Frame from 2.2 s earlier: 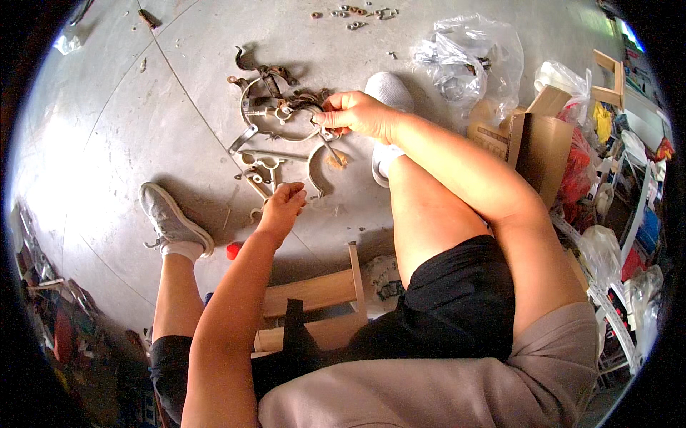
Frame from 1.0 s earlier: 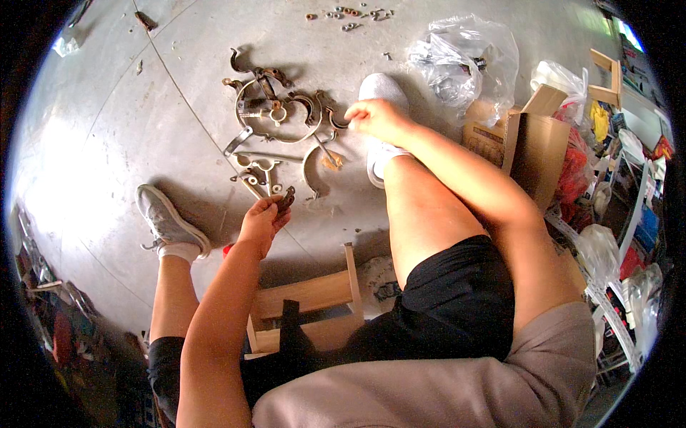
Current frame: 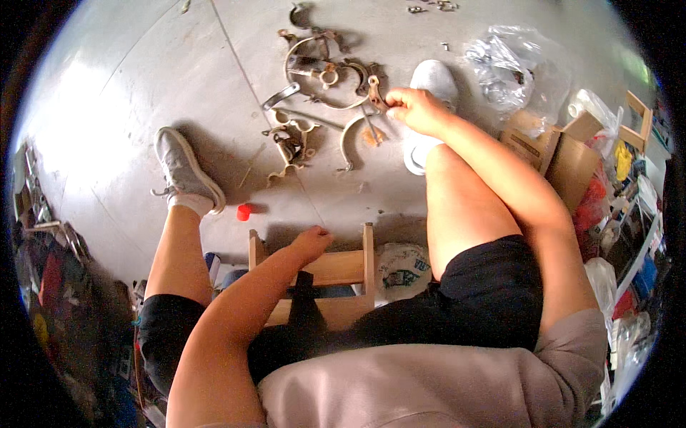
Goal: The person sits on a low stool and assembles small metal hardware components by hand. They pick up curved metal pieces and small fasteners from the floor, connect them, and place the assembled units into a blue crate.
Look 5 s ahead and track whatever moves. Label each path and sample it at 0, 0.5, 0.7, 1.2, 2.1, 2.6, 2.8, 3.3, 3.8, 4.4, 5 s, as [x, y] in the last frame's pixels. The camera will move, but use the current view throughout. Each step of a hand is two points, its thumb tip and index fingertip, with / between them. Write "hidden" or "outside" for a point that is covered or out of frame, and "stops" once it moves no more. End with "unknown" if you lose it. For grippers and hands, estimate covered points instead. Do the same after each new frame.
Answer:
silver half-ring clamp with long rod: [346, 129] [346, 129] [346, 129] [345, 137] [338, 156] [367, 123] [377, 119] [385, 116] [389, 128] [263, 130] [233, 106]
rusty curved clamp half: [375, 94] [311, 177] stops
left hand: [330, 237]/[323, 234] [325, 233]/[319, 230] [328, 231]/[322, 227] [335, 202]/[333, 199] [323, 189]/[330, 180] [340, 165]/[352, 158] [347, 159]/[359, 156] [351, 161]/[363, 160] [349, 164]/[365, 178] [254, 161]/[262, 160] [265, 152]/[269, 155]
right hand: [390, 114]/[386, 108] [357, 147]/[347, 143] [369, 126]/[365, 119] [372, 128]/[376, 125] [374, 132]/[366, 132] [409, 124]/[392, 121] [418, 121]/[398, 117] [418, 111]/[400, 114] [413, 118]/[397, 118] [401, 133]/[389, 126] [402, 129]/[394, 122]

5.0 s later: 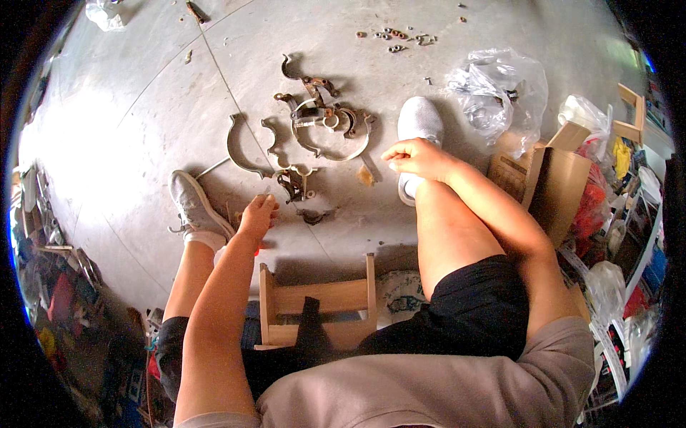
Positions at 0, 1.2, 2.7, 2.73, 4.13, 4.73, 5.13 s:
handful of small screws: [424, 40] [424, 40] [424, 40] [424, 40] [376, 115] [368, 110] [371, 111]
left hand: [271, 193]/[274, 195] [319, 117]/[322, 87] [378, 68]/[385, 82] [378, 68]/[383, 83] [370, 91]/[382, 103] [367, 83]/[372, 96] [371, 85]/[376, 98]
right hand: [391, 166]/[385, 160] [440, 93]/[440, 76] [421, 49]/[424, 48] [426, 44]/[429, 43] [403, 97]/[399, 95] [401, 61]/[404, 50] [400, 61]/[403, 51]

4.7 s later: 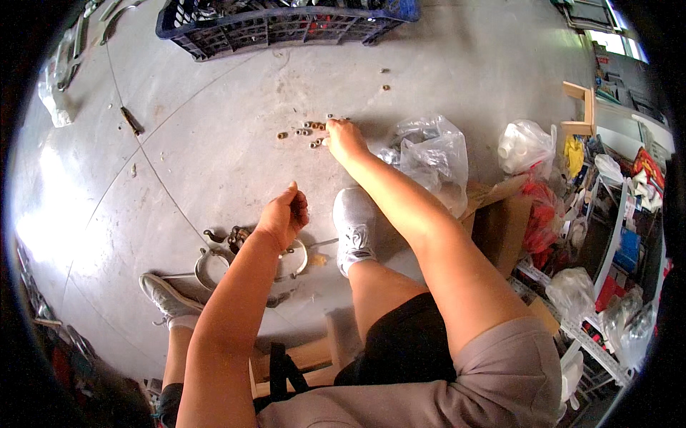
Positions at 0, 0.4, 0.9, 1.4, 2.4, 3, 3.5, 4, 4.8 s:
handful of small screws: [297, 209] [300, 208] [300, 199] [302, 201] [300, 200] [302, 194] [304, 168] [324, 170] [312, 172]
left hand: [293, 183]/[298, 197] [297, 183]/[303, 197] [291, 178]/[302, 188] [295, 175]/[300, 192] [294, 175]/[301, 190] [293, 175]/[304, 182] [292, 164]/[304, 162] [310, 172]/[316, 165] [151, 133]/[146, 132]
right hand: [326, 142]/[329, 129] [325, 143]/[327, 132] [314, 169]/[317, 166] [335, 132]/[343, 118] [342, 132]/[348, 126] [326, 156]/[328, 152] [312, 143]/[304, 158] [320, 155]/[317, 159] [294, 164]/[295, 168]

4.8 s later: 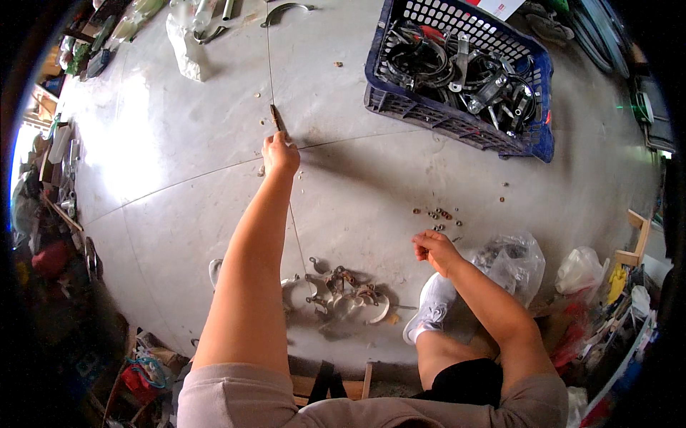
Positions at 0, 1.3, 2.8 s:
handful of small screws: [424, 248] [418, 246] [502, 292]
dark slender metal tool: [279, 123] [292, 279] hidden
left hand: [292, 145]/[285, 140] [431, 116]/[435, 94] [498, 268]/[483, 261]
right hand: [417, 238]/[416, 241] [418, 228]/[412, 237] [508, 279]/[503, 281]

